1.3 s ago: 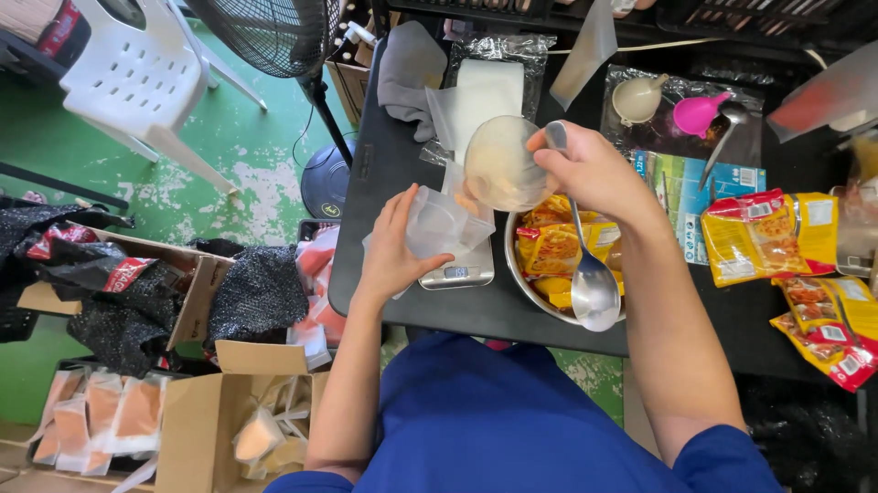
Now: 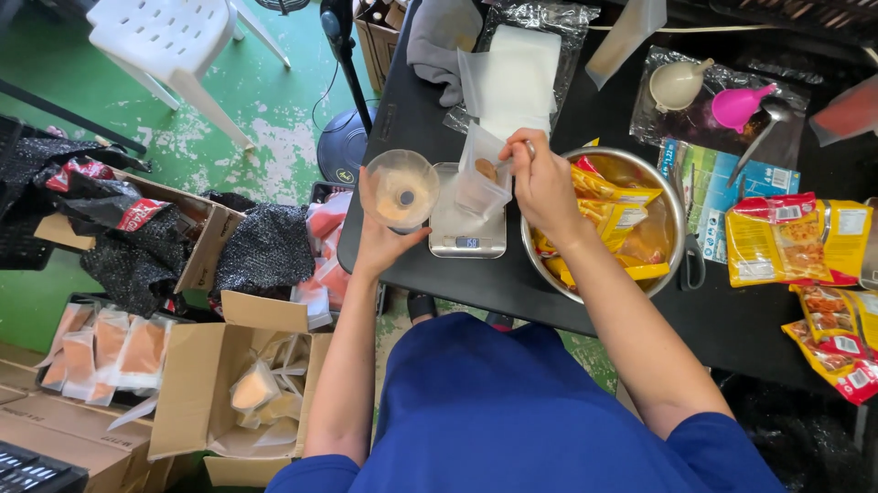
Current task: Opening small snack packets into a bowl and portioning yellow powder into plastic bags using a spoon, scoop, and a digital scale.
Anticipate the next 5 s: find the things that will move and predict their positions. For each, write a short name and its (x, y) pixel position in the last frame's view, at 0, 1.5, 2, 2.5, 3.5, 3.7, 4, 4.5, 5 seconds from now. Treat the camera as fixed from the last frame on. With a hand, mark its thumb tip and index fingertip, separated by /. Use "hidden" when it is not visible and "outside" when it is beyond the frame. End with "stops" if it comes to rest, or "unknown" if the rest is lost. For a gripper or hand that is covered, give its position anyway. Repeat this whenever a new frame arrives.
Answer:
translucent plastic funnel: (401, 189) (421, 172) (443, 162) (441, 162) (398, 156) (391, 152) (386, 152) (415, 167) (498, 197)
metal spoon: (513, 157) (576, 139) (489, 179) (514, 167) (571, 155) (529, 170) (520, 171) (595, 161) (745, 168)
clear plastic pouch: (398, 230) (412, 222) (432, 211) (428, 211) (396, 208) (391, 205) (387, 205) (400, 215) (466, 271)
left hand: (431, 230)/(355, 166) (437, 232)/(385, 164) (456, 216)/(404, 148) (454, 215)/(404, 150) (420, 208)/(364, 157) (418, 204)/(360, 152) (416, 203)/(356, 153) (425, 218)/(376, 162) (484, 278)/(464, 179)
right hand: (520, 144)/(514, 145) (670, 117)/(655, 107) (532, 175)/(519, 171) (593, 155)/(574, 146) (652, 163)/(647, 153) (565, 176)/(560, 170) (554, 178)/(550, 170) (698, 169)/(693, 166) outside

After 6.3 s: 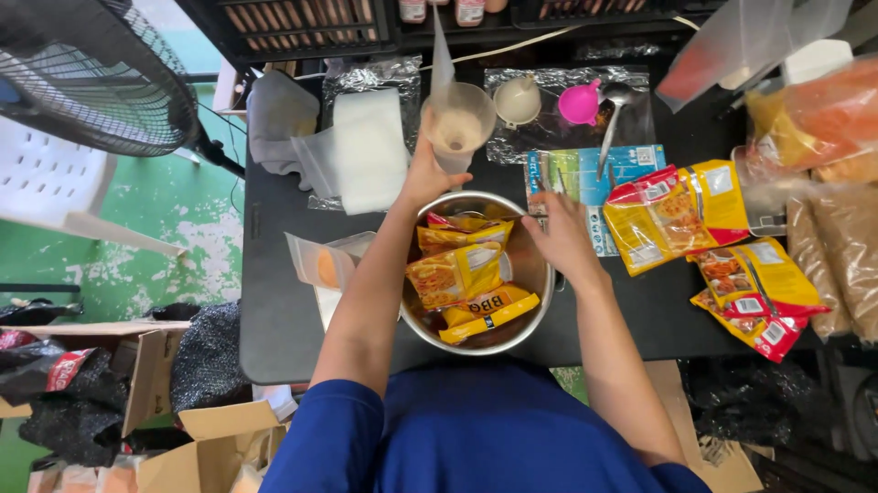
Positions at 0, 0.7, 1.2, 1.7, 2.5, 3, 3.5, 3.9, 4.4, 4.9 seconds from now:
clear pouch with orange powder: (322, 266) (322, 266) (322, 266) (319, 257) (320, 292) (330, 286) (326, 286) (324, 282) (332, 302) (289, 303)
clear plastic pouch: (450, 155) (456, 154) (434, 156) (432, 171) stops
left hand: (472, 181)/(427, 107) (472, 187)/(422, 115) (441, 167)/(398, 117) (281, 236)/(297, 220) (295, 269)/(302, 261) (315, 296)/(297, 268) (312, 298)/(289, 266) (334, 289)/(311, 256) (320, 274)/(329, 277) (267, 268)/(280, 275)
right hand: (522, 219)/(531, 202) (457, 177)/(459, 136) (429, 177)/(425, 131) (330, 290)/(336, 280) (338, 282)/(337, 277) (347, 281)/(343, 268) (338, 294)/(332, 278) (312, 296)/(295, 261) (291, 273)/(303, 270) (316, 273)/(320, 272)

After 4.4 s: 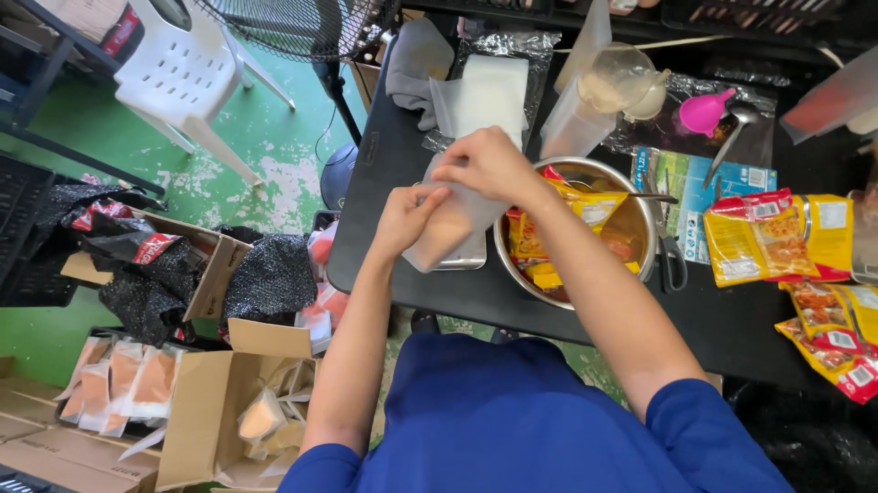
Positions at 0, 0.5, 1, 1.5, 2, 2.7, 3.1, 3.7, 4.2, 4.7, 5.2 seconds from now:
translucent plastic funnel: (616, 78) (616, 78) (616, 78) (615, 81) (530, 84) (454, 160) stops
clear pouch with orange powder: (450, 219) (421, 203) (383, 111) (406, 93) (406, 93) (406, 93) (406, 93) (406, 93) (406, 93) (406, 93) hidden
clear plastic pouch: (575, 126) (575, 126) (575, 126) (574, 124) (485, 118) (443, 205) (458, 204) stops
yellow BBQ powder packet: (579, 216) (579, 216) (579, 216) (579, 216) (579, 216) (579, 216) (579, 216) (587, 215) (630, 212) (560, 104) (485, 87)
left hand: (445, 191)/(450, 198) (413, 166)/(420, 177) (367, 106)/(373, 105) (387, 116)/(356, 86) (459, 147)/(445, 92) (438, 215)/(409, 172) (409, 209)/(388, 164) (571, 215)/(585, 199) (625, 203)/(631, 202) (514, 105)/(528, 84) (416, 106)/(419, 94)
right hand: (435, 174)/(444, 176) (462, 176)/(462, 179) (500, 191)/(501, 188) (607, 131)/(613, 124) (547, 117)/(547, 111) (490, 184)/(488, 166) (584, 159)/(583, 149) (589, 213)/(588, 207) (681, 196)/(604, 220) (598, 163)/(580, 150) (535, 112)/(529, 92)

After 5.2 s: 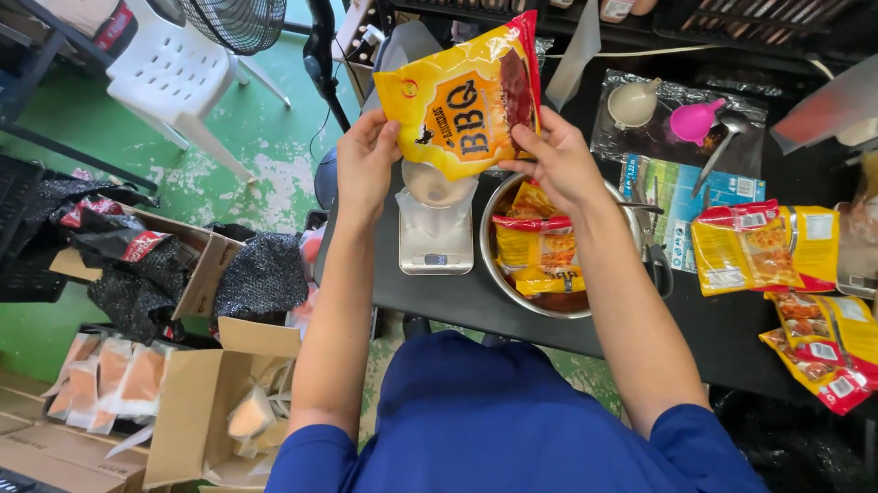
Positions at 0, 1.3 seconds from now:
yellow BBQ powder packet: (462, 104) (442, 119)
left hand: (396, 120)/(399, 108) (386, 145)/(391, 135)
right hand: (513, 129)/(509, 109) (500, 146)/(505, 111)

